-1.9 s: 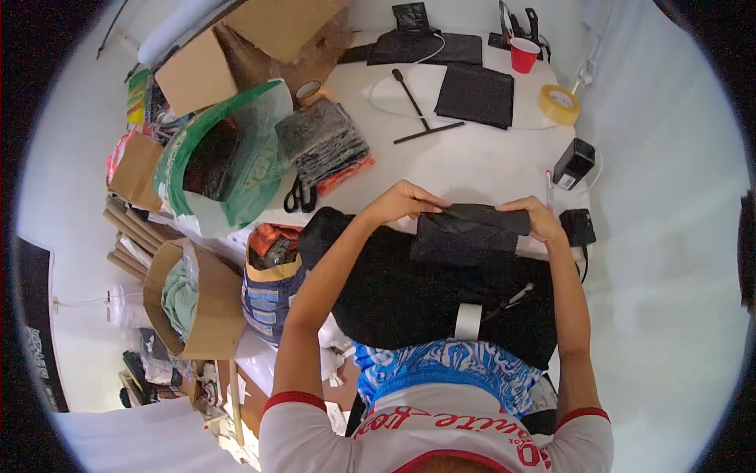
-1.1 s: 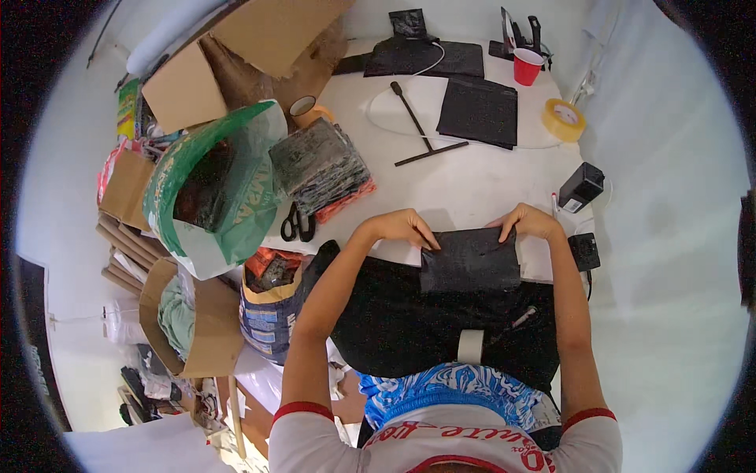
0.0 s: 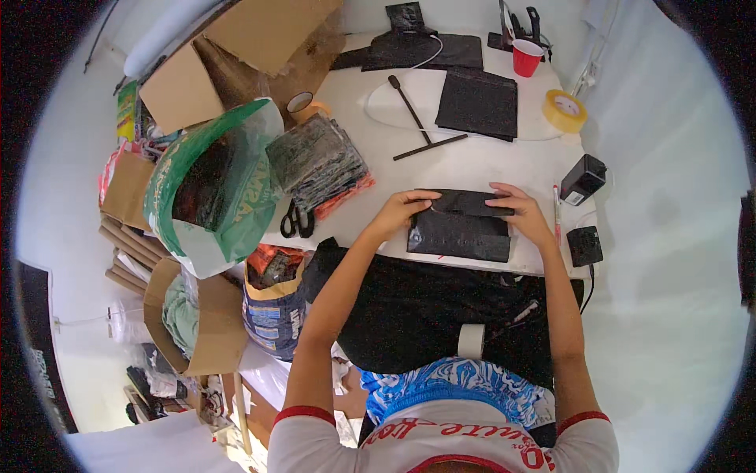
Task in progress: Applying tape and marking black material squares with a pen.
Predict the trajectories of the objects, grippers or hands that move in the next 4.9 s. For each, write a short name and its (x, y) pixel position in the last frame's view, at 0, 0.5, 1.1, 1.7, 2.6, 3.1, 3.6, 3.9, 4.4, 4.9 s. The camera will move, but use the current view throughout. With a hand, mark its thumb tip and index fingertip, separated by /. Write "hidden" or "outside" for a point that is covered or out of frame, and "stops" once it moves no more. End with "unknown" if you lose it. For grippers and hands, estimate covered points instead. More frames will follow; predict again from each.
folded black plastic sheet: (461, 225) (458, 225) (460, 228) (461, 226) (444, 217) stops
black T-handle wrench: (423, 131) (423, 131) (423, 131) (423, 131) (423, 131) (423, 129) (423, 147) (435, 160) (432, 169) (437, 174)
left hand: (430, 207)/(437, 197) (428, 200)/(428, 192) (431, 207)/(435, 191) (430, 209)/(434, 190) (451, 227)/(450, 205) (450, 227)/(450, 207) (424, 219)/(421, 202) (423, 218)/(420, 203) (431, 219)/(427, 206) (439, 223)/(440, 212)
right hand: (502, 219)/(489, 203) (493, 224)/(485, 213) (500, 225)/(492, 219) (522, 216)/(510, 211) (457, 229)/(467, 205) (431, 144)/(435, 140) (415, 158)/(429, 160) (425, 169)/(439, 170) (430, 176)/(439, 176) (466, 217)/(470, 212)

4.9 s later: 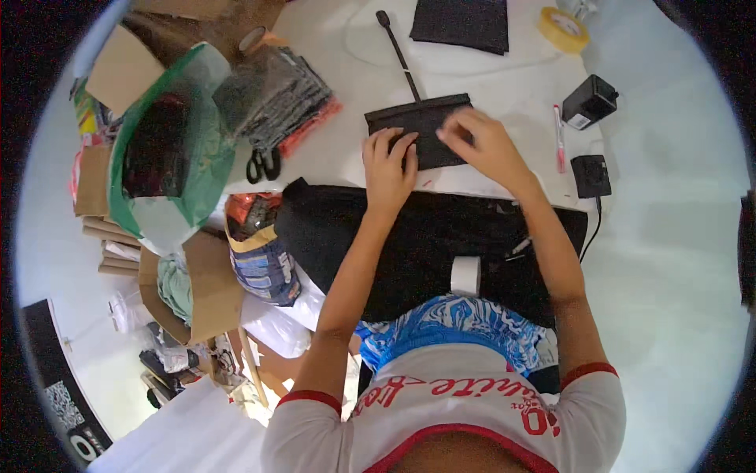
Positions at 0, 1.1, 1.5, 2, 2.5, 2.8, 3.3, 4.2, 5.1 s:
clear tape roll with white core: (465, 276) (475, 268) (475, 273) (464, 271) (462, 294) (465, 295) (471, 294) (475, 302) (483, 274)
large metal scissors: (517, 250) (528, 275) (534, 288) (500, 305) (498, 320) (496, 329) (492, 332) (519, 331) (548, 287)
left hand: (414, 147)/(414, 134) (458, 304)/(458, 276) (450, 254)/(467, 264) (415, 259)/(429, 247) (441, 316)/(461, 293) (448, 320)/(465, 302) (459, 314)/(474, 275) (465, 313)/(482, 299) (490, 277)/(498, 255)
right hand: (448, 138)/(452, 132) (557, 298)/(547, 271) (560, 315)/(551, 286) (554, 323)/(537, 317) (555, 342)/(525, 339) (534, 361)/(522, 351) (550, 360)/(518, 373) (537, 395)/(527, 358) (575, 378)/(560, 321)

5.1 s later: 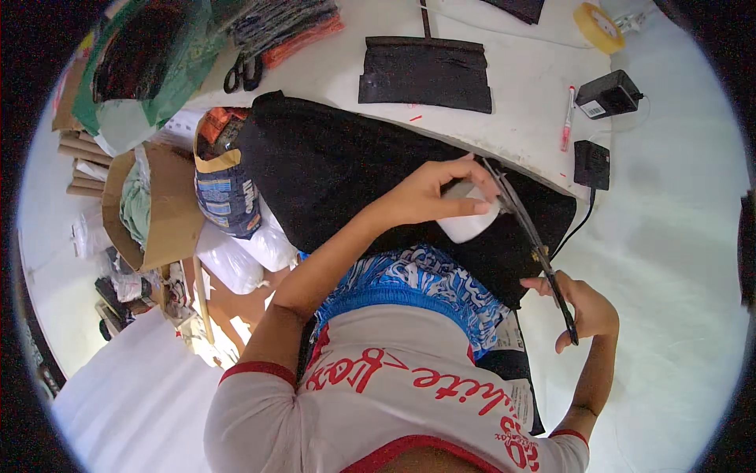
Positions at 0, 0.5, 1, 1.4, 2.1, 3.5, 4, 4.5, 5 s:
clear tape roll with white core: (468, 215) (450, 229) (446, 230) (421, 231) (441, 202) (531, 235) (492, 222) (489, 207) (481, 222)
large metal scissors: (539, 250) (533, 242) (522, 225) (586, 226) (479, 188) (545, 221) (539, 217) (566, 189) (548, 175)
left hand: (478, 215)/(493, 192) (479, 193)/(481, 189) (460, 189)/(465, 183) (434, 181)/(434, 181) (433, 145)/(431, 143) (520, 174)/(517, 168) (474, 153)/(476, 150) (466, 129)/(465, 122) (485, 110)/(483, 108)
right hand: (553, 362)/(545, 292) (532, 335)/(546, 268) (512, 295)/(545, 246) (541, 261)/(568, 228) (434, 240)/(455, 215) (530, 289)/(549, 260) (504, 264)/(525, 250) (501, 239)/(526, 238) (497, 229)/(520, 227)

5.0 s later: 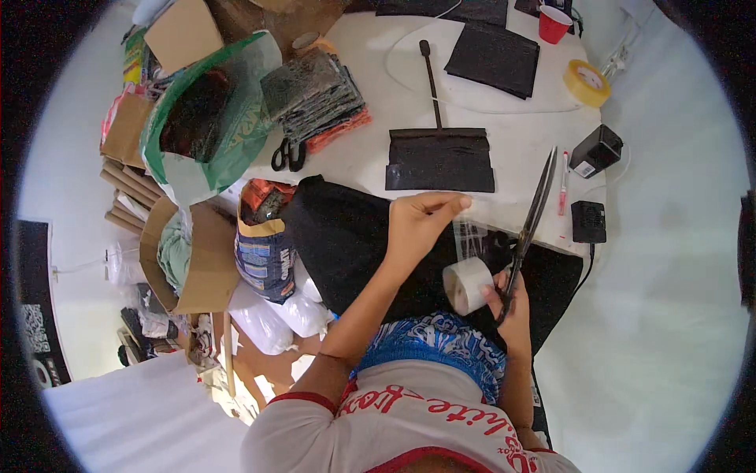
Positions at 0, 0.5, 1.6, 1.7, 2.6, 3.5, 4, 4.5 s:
clear tape roll with white core: (468, 285) (474, 304) (447, 285) (447, 285) (445, 284) (440, 295) stops
large metal scissors: (522, 242) (568, 274) (522, 257) (545, 265) (505, 278) (478, 330) stops
strip of clear tape: (469, 234) (463, 229) (451, 241) (452, 242) (442, 247) (440, 182) (433, 177) (419, 166)
left hand: (461, 202)/(462, 200) (444, 172)/(450, 172) (459, 204)/(462, 198) (459, 203)/(464, 199) (445, 213)/(451, 210) (422, 175)/(431, 173) (380, 155)/(398, 154) (366, 163)/(364, 156)
right hand: (483, 290)/(502, 287) (476, 349)/(503, 321) (493, 305)/(516, 296) (514, 326)/(544, 298) (526, 328)/(541, 293) (509, 363)/(506, 330) (478, 215)/(476, 199) (478, 177)/(478, 179)

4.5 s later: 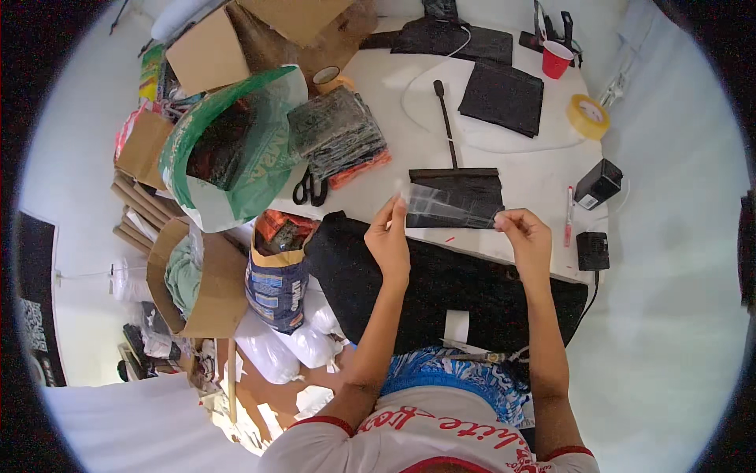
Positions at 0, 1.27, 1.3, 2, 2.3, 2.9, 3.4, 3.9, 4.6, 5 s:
strip of clear tape: (449, 207) (460, 195) (458, 195) (456, 186) stops
left hand: (400, 203)/(396, 196) (404, 193)/(408, 189) (402, 194)/(406, 190) (410, 182)/(395, 168) (411, 184)/(400, 176) (444, 194)/(443, 179) (437, 269)/(448, 258) (468, 273)/(459, 268) (475, 287)/(482, 285) (478, 286)/(474, 273)
right hand: (501, 217)/(500, 219) (525, 194)/(530, 197) (522, 194)/(526, 197) (493, 181)/(505, 181) (493, 179)/(503, 181) (447, 197)/(446, 180) (532, 219)/(531, 207) (494, 294)/(487, 288) (492, 272)/(484, 266) (492, 272)/(485, 268)

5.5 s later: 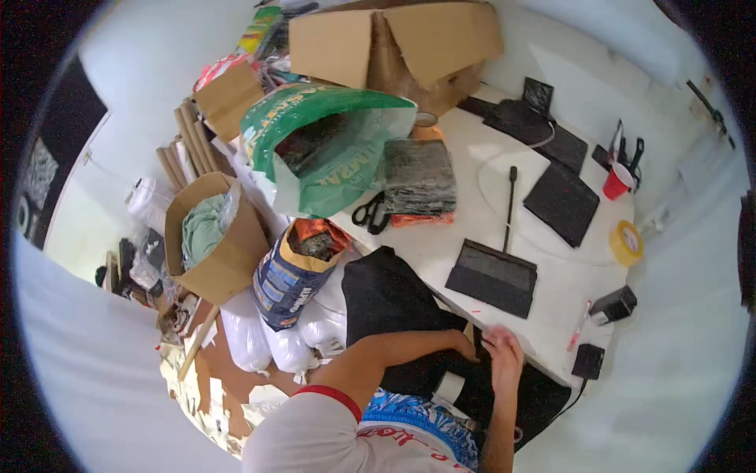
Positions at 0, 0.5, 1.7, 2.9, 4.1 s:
folded black plastic sheet: (493, 278) (499, 277) (519, 313) (515, 323) (515, 312)
left hand: (483, 346)/(479, 334) (491, 360)/(488, 348) (529, 295)/(529, 300) (519, 300)/(515, 308) (523, 281)/(525, 281)
right hand: (500, 340)/(495, 331) (506, 287)/(504, 286) (557, 315)/(556, 306) (550, 331)/(548, 336) (562, 312)/(557, 312)

